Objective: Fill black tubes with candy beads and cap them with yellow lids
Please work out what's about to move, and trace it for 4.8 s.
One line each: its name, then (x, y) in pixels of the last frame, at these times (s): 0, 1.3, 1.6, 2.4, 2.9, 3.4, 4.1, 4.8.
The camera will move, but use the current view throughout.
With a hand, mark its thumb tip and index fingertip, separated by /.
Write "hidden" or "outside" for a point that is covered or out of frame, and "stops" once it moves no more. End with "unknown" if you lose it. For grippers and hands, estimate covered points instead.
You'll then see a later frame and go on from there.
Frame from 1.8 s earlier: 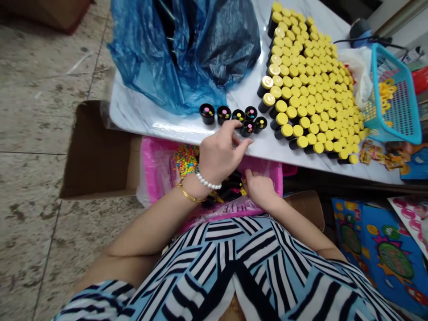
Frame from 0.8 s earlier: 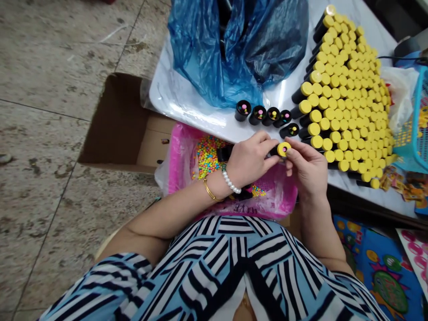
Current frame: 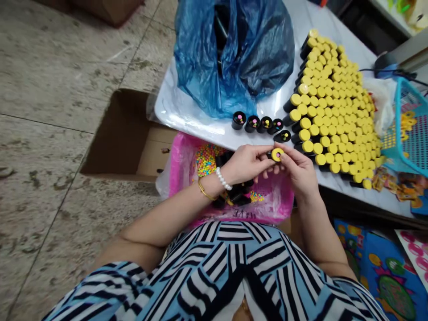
black tube: (272, 155) (273, 162) (274, 162) (272, 164) (293, 153) (291, 148) (293, 167) (294, 152)
yellow lid: (277, 154) (276, 160) (277, 159) (276, 162) (299, 147) (295, 141) (290, 159) (301, 151)
left hand: (279, 162)/(284, 157) (281, 149)/(274, 156) (280, 152)/(275, 157) (272, 169)/(278, 163) (273, 170)/(278, 157) (249, 180)/(248, 176) (243, 180)/(241, 178) (240, 176)/(237, 173)
right hand: (278, 155)/(275, 144) (276, 153)/(275, 151) (276, 154)/(279, 150) (278, 158)/(281, 160) (285, 162)/(293, 168) (289, 158)/(296, 147) (290, 166)/(298, 153) (284, 170)/(293, 162)

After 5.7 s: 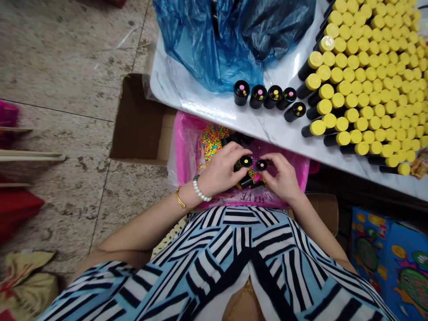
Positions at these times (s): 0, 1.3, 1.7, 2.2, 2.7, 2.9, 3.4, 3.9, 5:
black tube: (295, 111) (296, 112) (290, 124) (279, 135) (276, 138) (276, 138) (279, 139) (276, 140) (303, 117)
yellow lid: hidden (263, 179) (269, 180) (291, 141) (286, 137) (286, 137) (286, 138) (283, 139) (314, 112)
left hand: (247, 165)/(251, 155) (296, 125)/(299, 99) (287, 134)/(289, 116) (280, 141)/(286, 129) (281, 141)/(287, 134) (277, 141)/(282, 137) (286, 129)/(290, 142) (279, 144)/(288, 136) (295, 137)/(301, 125)
right hand: (265, 169)/(260, 159) (266, 177)/(264, 176) (274, 190)/(276, 181) (295, 137)/(297, 135) (288, 130)/(290, 129) (286, 130)/(289, 129) (287, 131)/(290, 133) (299, 142)/(290, 137) (286, 165)/(285, 160)

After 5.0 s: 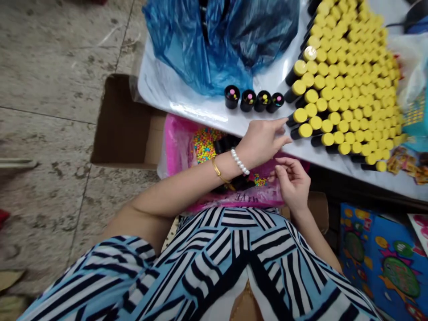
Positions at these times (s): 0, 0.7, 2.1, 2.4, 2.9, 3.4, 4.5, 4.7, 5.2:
black tube: (231, 96) (231, 96) (233, 104) (234, 102) (232, 107) (221, 111) (258, 135) (257, 135) (255, 135)
yellow lid: hidden hidden hidden hidden hidden hidden (273, 156) (263, 143) (260, 133)
left hand: (283, 142)/(288, 130) (239, 112)/(240, 93) (240, 114)/(235, 99) (239, 116)/(236, 99) (236, 116)/(234, 103) (230, 122)/(227, 105) (259, 140)/(262, 130) stops
right hand: (276, 168)/(275, 163) (245, 178)/(239, 171) (243, 177)/(241, 175) (233, 166)/(236, 165) (243, 191)/(244, 192) (242, 189)/(241, 189) (271, 160)/(274, 141) (269, 144)/(271, 125) (264, 126)/(267, 117)

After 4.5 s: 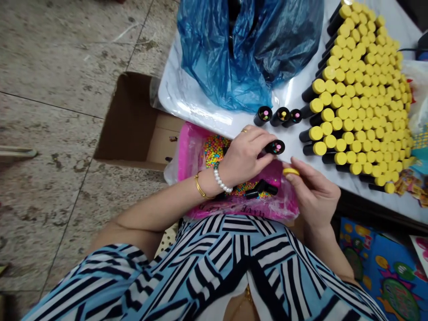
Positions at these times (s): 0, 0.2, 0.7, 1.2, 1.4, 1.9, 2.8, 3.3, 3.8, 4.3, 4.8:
black tube: (263, 116) (263, 116) (263, 116) (263, 116) (263, 116) (263, 116) (263, 116) (263, 116) (263, 116) (262, 117) (266, 140)
yellow lid: (290, 171) (280, 157) (276, 146) (276, 143) (279, 147) (281, 150) (284, 143) (284, 143) (284, 143) (284, 143) hidden
yellow lid: hidden hidden hidden hidden hidden hidden hidden (222, 190) (242, 169) (260, 169) (284, 146)
left hand: (274, 152)/(278, 142) (274, 151)/(277, 141) (273, 150)/(277, 140) (282, 145)/(283, 151) (280, 141)/(286, 149) (281, 144)/(285, 155) (255, 164)/(256, 157) (219, 196)/(218, 192) (245, 171)/(244, 175) (264, 126)/(263, 108) (268, 148)/(268, 135)
right hand: (286, 174)/(293, 157) (286, 158)/(290, 140) (282, 139)/(285, 131) (282, 138)/(279, 136) (284, 140)/(278, 131) (296, 149)/(287, 148) (291, 150)/(299, 154) (241, 187)/(237, 184) (237, 189)/(244, 173) (259, 176)/(257, 174) (285, 150)/(281, 143)

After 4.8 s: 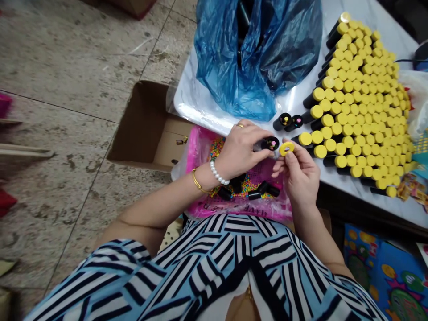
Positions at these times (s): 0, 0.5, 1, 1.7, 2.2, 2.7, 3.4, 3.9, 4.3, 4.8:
black tube: (270, 144) (266, 145) (269, 149) (267, 146) (267, 145) (259, 139) (277, 149) (282, 150) stops
yellow lid: (286, 149) (271, 144) (272, 141) (272, 144) (271, 143) (266, 139) (288, 146) stops
blue plastic basket of yellow lids: (420, 153) (420, 153) (420, 153) (420, 153) (420, 153) (420, 153) (420, 153) outside outside outside
left hand: (271, 150)/(271, 138) (271, 149)/(273, 141) (278, 135)/(274, 155) (273, 152)/(279, 148) (271, 153)/(282, 141) (264, 149)/(265, 136) (272, 152)/(271, 137) (269, 161)/(262, 141) unknown
right hand: (287, 152)/(283, 146) (277, 145)/(274, 133) (276, 142)/(274, 134) (287, 152)/(282, 146) (273, 141)/(273, 139) (268, 187)/(269, 176) (365, 210)/(352, 179) outside outside/(421, 171) outside

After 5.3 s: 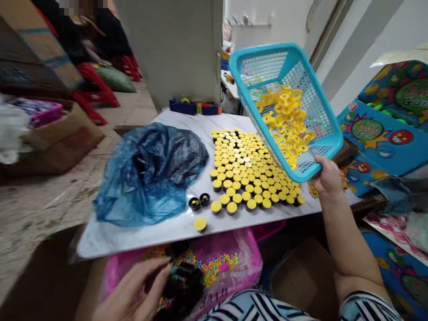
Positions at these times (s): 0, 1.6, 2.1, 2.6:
blue plastic basket of yellow lids: (286, 111) (230, 139) (364, 121) (294, 159)
left hand: (170, 278)/(168, 264) (110, 285)/(102, 220) unknown
right hand: (314, 157)/(317, 156) (274, 174)/(263, 157) (425, 201)/outside (353, 219)/(343, 197)

